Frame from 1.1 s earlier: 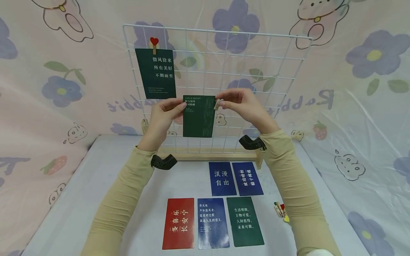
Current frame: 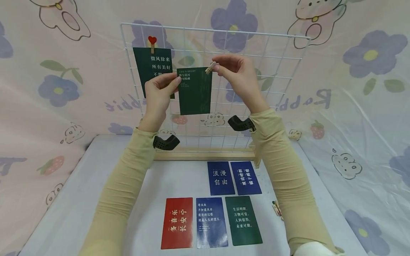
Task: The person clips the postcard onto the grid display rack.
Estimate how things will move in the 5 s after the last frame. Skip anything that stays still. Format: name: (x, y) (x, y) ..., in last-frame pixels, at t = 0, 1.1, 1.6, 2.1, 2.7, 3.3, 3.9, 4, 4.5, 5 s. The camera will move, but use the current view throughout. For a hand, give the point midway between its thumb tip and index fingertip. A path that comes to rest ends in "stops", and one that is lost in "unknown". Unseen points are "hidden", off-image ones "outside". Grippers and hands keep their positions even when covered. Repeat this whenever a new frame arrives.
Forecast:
green postcard with faint large characters: (195, 91) (194, 79) (193, 77) stops
wooden clip with pale heart: (210, 68) (205, 51) (200, 51) (197, 49) (197, 48) (195, 47) stops
left hand: (180, 75) (179, 61) (178, 58) (178, 58) (179, 56) (179, 54) (178, 54) stops
right hand: (215, 63) (209, 45) (205, 44) (202, 42) (201, 41) (198, 38) (196, 38) (196, 37) (195, 38) (200, 42)

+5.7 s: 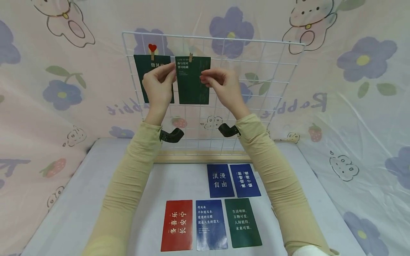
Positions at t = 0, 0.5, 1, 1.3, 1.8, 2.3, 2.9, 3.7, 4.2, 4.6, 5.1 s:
left hand: (176, 65) (175, 72) (185, 95) (189, 109) (188, 132) (195, 152) (201, 156) (201, 160) (204, 164) (207, 166) (210, 167)
right hand: (204, 74) (208, 80) (218, 95) (227, 109) (243, 132) (256, 155) (275, 180) (276, 190) (278, 194) (274, 194) (272, 195)

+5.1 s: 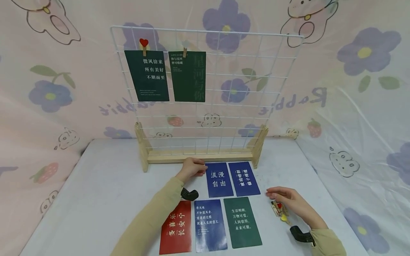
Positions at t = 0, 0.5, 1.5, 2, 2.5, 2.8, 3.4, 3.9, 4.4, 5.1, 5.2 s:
blue postcard with four large characters: (219, 179) (219, 180) (220, 180) (218, 177) (215, 174) (214, 174) (215, 175) (215, 176) (212, 176) (208, 174) (208, 174)
left hand: (207, 166) (207, 167) (209, 169) (209, 166) (206, 162) (205, 162) (206, 163) (205, 163) (203, 164) (199, 162) (199, 162)
right hand: (271, 193) (271, 193) (271, 193) (274, 194) (277, 200) (276, 202) (274, 202) (268, 198) stops

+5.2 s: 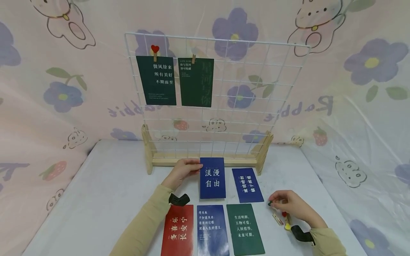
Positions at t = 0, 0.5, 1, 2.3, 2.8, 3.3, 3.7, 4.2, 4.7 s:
blue postcard with four large characters: (212, 178) (212, 174) (212, 162) (219, 131) (222, 123) (226, 110) (229, 99) (230, 91) (231, 88)
wooden clip with green heart: (272, 206) (259, 188) (242, 165) (230, 125) (231, 113) (236, 92) (239, 80) (242, 69) (241, 64)
left hand: (203, 165) (203, 161) (201, 149) (207, 118) (210, 109) (213, 94) (216, 83) (218, 75) (220, 71)
right hand: (272, 204) (261, 187) (244, 164) (234, 122) (235, 106) (241, 86) (244, 74) (246, 63) (246, 57)

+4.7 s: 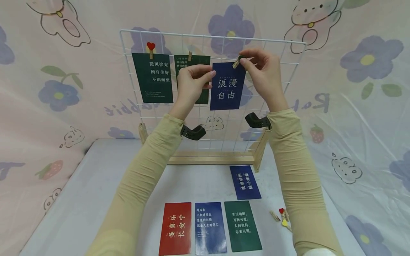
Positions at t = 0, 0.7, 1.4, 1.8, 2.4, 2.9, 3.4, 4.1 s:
wooden clip with green heart: (238, 62) (237, 56) (235, 54) (232, 56) stops
right hand: (243, 55) (242, 49) (239, 48) (237, 48) (234, 47) (233, 47) (235, 48) (248, 63)

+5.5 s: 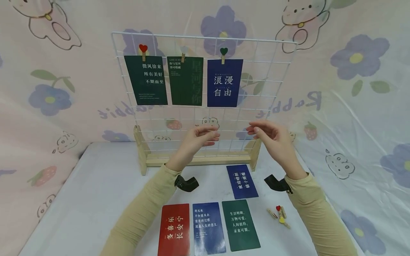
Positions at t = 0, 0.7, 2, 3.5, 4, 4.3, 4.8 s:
left hand: (219, 131) (219, 152) (225, 167) (232, 172) (232, 172) (235, 172) (237, 173)
right hand: (254, 126) (247, 154) (265, 174) (279, 198) (280, 198) (279, 200) (278, 203)

